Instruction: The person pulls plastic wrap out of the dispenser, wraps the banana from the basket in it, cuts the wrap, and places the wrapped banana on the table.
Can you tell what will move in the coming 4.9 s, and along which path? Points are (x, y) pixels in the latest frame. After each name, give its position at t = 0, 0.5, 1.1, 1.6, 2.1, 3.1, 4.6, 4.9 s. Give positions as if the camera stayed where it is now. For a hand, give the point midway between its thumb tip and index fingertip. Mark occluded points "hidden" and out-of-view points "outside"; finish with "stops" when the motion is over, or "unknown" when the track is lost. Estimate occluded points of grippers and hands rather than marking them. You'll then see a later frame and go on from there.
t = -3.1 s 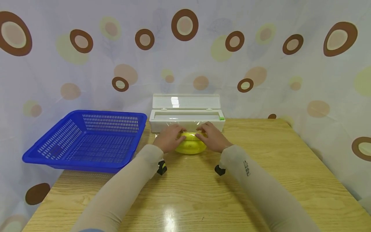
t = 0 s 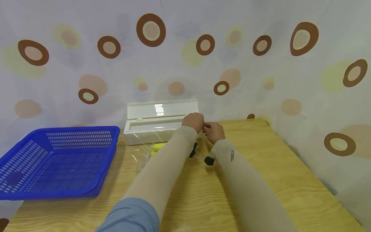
left hand: (205, 124) (203, 123) (198, 123) (194, 123) (192, 123) (173, 125) (133, 128) (133, 128)

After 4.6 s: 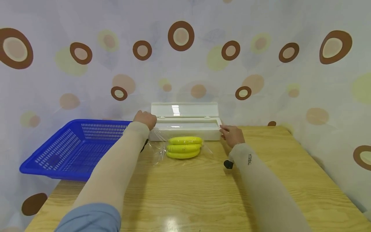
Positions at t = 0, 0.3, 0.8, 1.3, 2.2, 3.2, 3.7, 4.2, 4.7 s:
bunch of yellow bananas: (184, 148) (184, 148) (183, 148) (189, 149) (194, 141) (183, 142) (189, 143) (187, 144) (189, 149)
sheet of clear plastic wrap: (180, 145) (180, 145) (180, 145) (188, 146) (195, 142) (187, 143) (192, 146) (189, 146) (189, 151)
left hand: (157, 126) (157, 126) (178, 125) (193, 143) (189, 144) (184, 140) (189, 139) (188, 138) (190, 141)
right hand: (222, 128) (222, 127) (200, 136) (198, 141) (205, 133) (205, 130) (206, 129) (199, 130) (200, 137)

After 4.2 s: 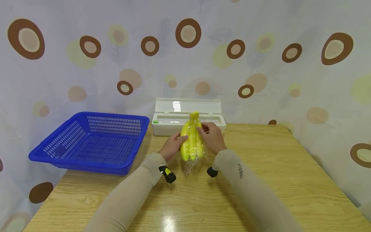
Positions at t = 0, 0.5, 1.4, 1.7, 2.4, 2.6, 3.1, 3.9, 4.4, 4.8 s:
bunch of yellow bananas: (192, 139) (193, 143) (193, 146) (195, 148) (189, 151) (190, 151) (191, 154) (191, 149) (186, 144) (188, 144)
sheet of clear plastic wrap: (192, 142) (193, 147) (193, 149) (194, 152) (189, 154) (190, 155) (192, 158) (191, 154) (187, 149) (188, 149)
right hand: (203, 126) (204, 133) (203, 131) (203, 135) (199, 136) (198, 135) (196, 135) (197, 130) (195, 133) (195, 133)

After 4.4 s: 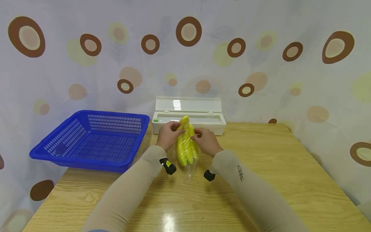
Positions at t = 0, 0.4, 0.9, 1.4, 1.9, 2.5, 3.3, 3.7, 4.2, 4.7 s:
bunch of yellow bananas: (187, 143) (188, 143) (189, 135) (200, 120) (196, 119) (195, 120) (195, 125) (190, 129) (188, 125) (189, 125)
sheet of clear plastic wrap: (187, 148) (188, 147) (188, 139) (198, 122) (195, 121) (194, 122) (195, 127) (190, 131) (188, 128) (189, 127)
right hand: (195, 132) (195, 131) (202, 127) (216, 118) (212, 117) (209, 116) (208, 118) (207, 121) (198, 129) (200, 127)

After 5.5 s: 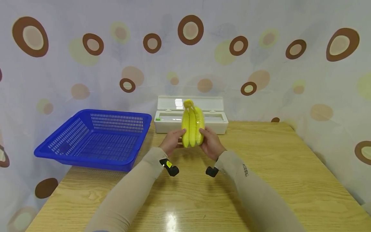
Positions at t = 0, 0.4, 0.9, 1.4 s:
bunch of yellow bananas: (193, 125) (194, 125) (190, 136) (191, 151)
sheet of clear plastic wrap: (193, 127) (194, 127) (190, 139) (191, 153)
left hand: (192, 131) (190, 129) (188, 130) (187, 143)
right hand: (202, 126) (204, 126) (203, 131) (203, 142)

